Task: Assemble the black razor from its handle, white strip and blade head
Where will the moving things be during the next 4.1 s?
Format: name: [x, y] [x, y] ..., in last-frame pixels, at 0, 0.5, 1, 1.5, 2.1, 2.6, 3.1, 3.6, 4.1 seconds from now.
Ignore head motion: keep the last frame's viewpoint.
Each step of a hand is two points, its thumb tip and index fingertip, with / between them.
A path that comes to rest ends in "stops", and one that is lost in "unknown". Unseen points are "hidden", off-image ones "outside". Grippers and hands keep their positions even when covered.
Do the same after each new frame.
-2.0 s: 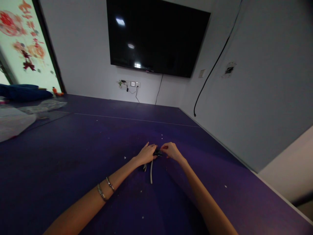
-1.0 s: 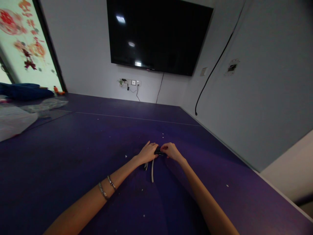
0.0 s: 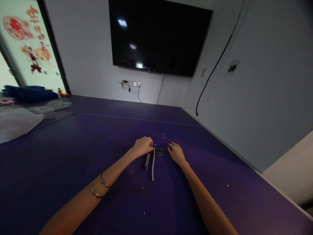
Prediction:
black and grey razor: [148, 161] [148, 158] [147, 158] [149, 148] [174, 151] [199, 160] [199, 162] [207, 173] [207, 173]
long white strip: [153, 164] [153, 164] [153, 164] [153, 164] [153, 164] [155, 166] [154, 164] [167, 157] [186, 155]
left hand: [151, 148]/[151, 148] [151, 161]/[145, 161] [149, 163]/[147, 165] [152, 153]/[149, 157] [158, 162]/[152, 165] [156, 163]/[151, 166] [154, 163]/[151, 165] [165, 158]/[162, 159] [171, 157]/[165, 159]
right hand: [169, 147]/[168, 144] [169, 147]/[168, 144] [170, 147]/[168, 144] [155, 143]/[155, 143] [172, 147]/[172, 145] [198, 158]/[198, 160] [198, 158]/[197, 159] [167, 147]/[167, 145] [183, 146]/[181, 147]

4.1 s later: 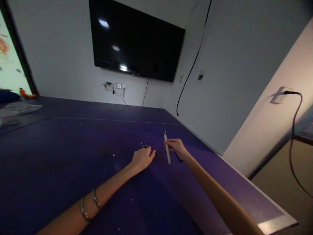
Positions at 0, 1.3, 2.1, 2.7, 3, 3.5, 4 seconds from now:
long white strip: [167, 148] [184, 155] [182, 155] [180, 153] stops
dark razor blade head: [145, 148] [146, 149] [158, 151] [179, 148] [188, 151] stops
left hand: [155, 151]/[150, 154] [145, 151]/[145, 146] [157, 156]/[158, 146] [147, 151]/[147, 145] [144, 155]/[144, 150] stops
right hand: [165, 142]/[164, 142] [181, 149]/[183, 151] [160, 160]/[155, 147] [181, 152]/[177, 144] [192, 154]/[186, 147] [190, 155]/[184, 147] [186, 151]/[182, 146]

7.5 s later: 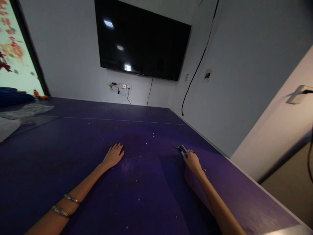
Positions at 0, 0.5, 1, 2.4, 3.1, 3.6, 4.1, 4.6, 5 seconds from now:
black and grey razor: [183, 153] [183, 154] [166, 147] [133, 155] [133, 154] stops
long white strip: [185, 149] [185, 149] [185, 149] [185, 149] [189, 158] [188, 158] [163, 158] [141, 156] [141, 156]
left hand: [123, 151]/[123, 146] [123, 150]/[123, 146] [151, 147]/[152, 150] [136, 149]/[133, 152] [137, 152]/[130, 157] [136, 155]/[132, 157] [136, 155]/[133, 158] [137, 155]/[134, 155] [137, 154]/[134, 155]
right hand: [186, 158]/[183, 157] [186, 158]/[182, 156] [168, 148]/[165, 149] [189, 153]/[187, 154] [188, 155]/[192, 159] [187, 157]/[190, 161] [163, 157]/[165, 161] [141, 154]/[143, 155] [140, 154]/[143, 154]

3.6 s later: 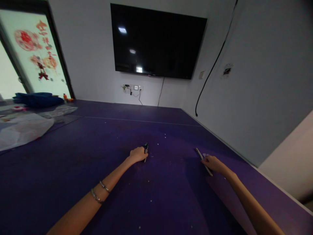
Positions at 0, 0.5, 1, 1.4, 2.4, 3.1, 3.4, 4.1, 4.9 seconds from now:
long white strip: [204, 162] [176, 160] [153, 156] stops
dark razor blade head: [205, 155] [205, 155] [205, 155] [205, 155] [209, 156] [208, 156] [207, 156] [164, 149] [161, 150]
left hand: [148, 154]/[144, 157] [148, 154]/[145, 157] [149, 154]/[146, 155] [149, 154]/[146, 154] [144, 145]/[144, 149] stops
right hand: [202, 161]/[205, 166] [175, 159]/[177, 163] [153, 154]/[155, 155] [152, 154]/[154, 154] [212, 159]/[204, 153] [211, 159]/[203, 157] [211, 159]/[202, 155] [166, 152]/[161, 145] [161, 155]/[156, 149]

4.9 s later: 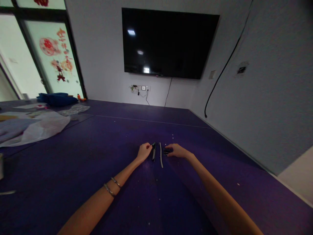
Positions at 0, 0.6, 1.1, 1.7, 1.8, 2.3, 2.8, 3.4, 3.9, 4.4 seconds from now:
left hand: [151, 146]/[152, 150] [151, 146]/[152, 150] [151, 146]/[152, 150] [141, 144]/[142, 140] [141, 145]/[142, 141] [142, 145]/[142, 141] [142, 145]/[142, 141] [141, 144]/[142, 141] [157, 148]/[153, 149] [157, 149]/[154, 149]
right hand: [168, 155]/[164, 150] [168, 156]/[164, 148] [167, 153]/[165, 147] [181, 152]/[182, 148] stops

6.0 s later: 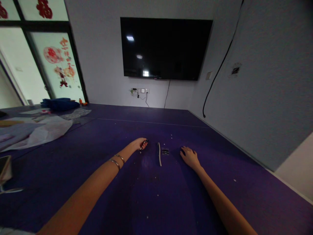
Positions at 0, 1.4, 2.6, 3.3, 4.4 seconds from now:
black and grey razor: [144, 145] hidden [146, 143] [156, 143] [158, 144]
right hand: [182, 152]/[181, 149] [181, 152]/[181, 148] [181, 152]/[181, 148] [182, 152]/[181, 149] [159, 153]/[161, 155]

